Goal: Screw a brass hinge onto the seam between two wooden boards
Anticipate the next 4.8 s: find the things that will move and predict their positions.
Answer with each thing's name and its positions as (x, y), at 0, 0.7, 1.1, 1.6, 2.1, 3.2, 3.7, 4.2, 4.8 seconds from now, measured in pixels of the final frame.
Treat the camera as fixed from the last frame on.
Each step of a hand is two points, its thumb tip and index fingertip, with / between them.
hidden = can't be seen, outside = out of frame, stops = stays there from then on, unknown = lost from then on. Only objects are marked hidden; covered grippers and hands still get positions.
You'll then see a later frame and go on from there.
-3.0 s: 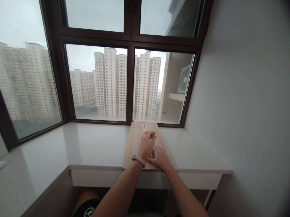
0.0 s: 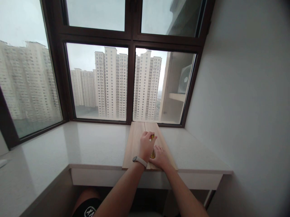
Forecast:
left hand: (156, 137)/(155, 134) (156, 137)/(155, 134) (155, 136)/(155, 133) (159, 145)/(158, 147) (136, 141)/(138, 139) (137, 147)/(138, 146) (137, 148)/(139, 146) (141, 149)/(143, 144) (141, 149)/(142, 144)
right hand: (148, 158)/(152, 148) (147, 158)/(152, 147) (147, 158)/(152, 148) (154, 148)/(153, 144) (154, 138)/(155, 138) (148, 139)/(149, 137) (148, 137)/(149, 136) (148, 136)/(149, 137) (147, 137)/(149, 139)

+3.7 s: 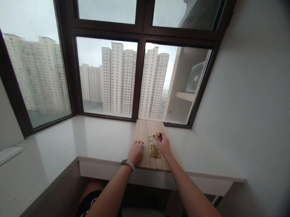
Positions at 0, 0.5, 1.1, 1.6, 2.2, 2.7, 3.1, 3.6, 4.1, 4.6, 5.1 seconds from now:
yellow and black screwdriver: (157, 135) (156, 136) (156, 137) (156, 137) (156, 137) (158, 133) (157, 135) (155, 137) (152, 137) (154, 137) (154, 141)
small metal screw: (150, 139) (147, 141) (146, 142) (146, 141) (146, 142) (153, 146) (153, 149) (152, 151) (151, 151) hidden hidden
left hand: (143, 146)/(145, 144) (147, 148)/(149, 143) (147, 148)/(148, 143) (147, 149)/(149, 142) (147, 149)/(149, 142) (151, 152)/(156, 148) (149, 156)/(156, 152) (149, 157)/(156, 154) (149, 156)/(154, 155) (152, 156)/(152, 147) (156, 161)/(153, 147)

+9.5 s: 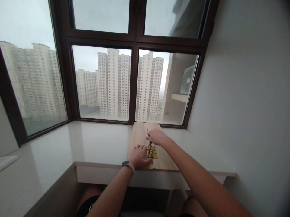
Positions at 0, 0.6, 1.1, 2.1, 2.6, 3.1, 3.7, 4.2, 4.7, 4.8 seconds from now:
right hand: (147, 138)/(150, 138) (151, 140)/(149, 139) (146, 139)/(149, 139) (148, 141)/(149, 140) (151, 143)/(149, 141) stops

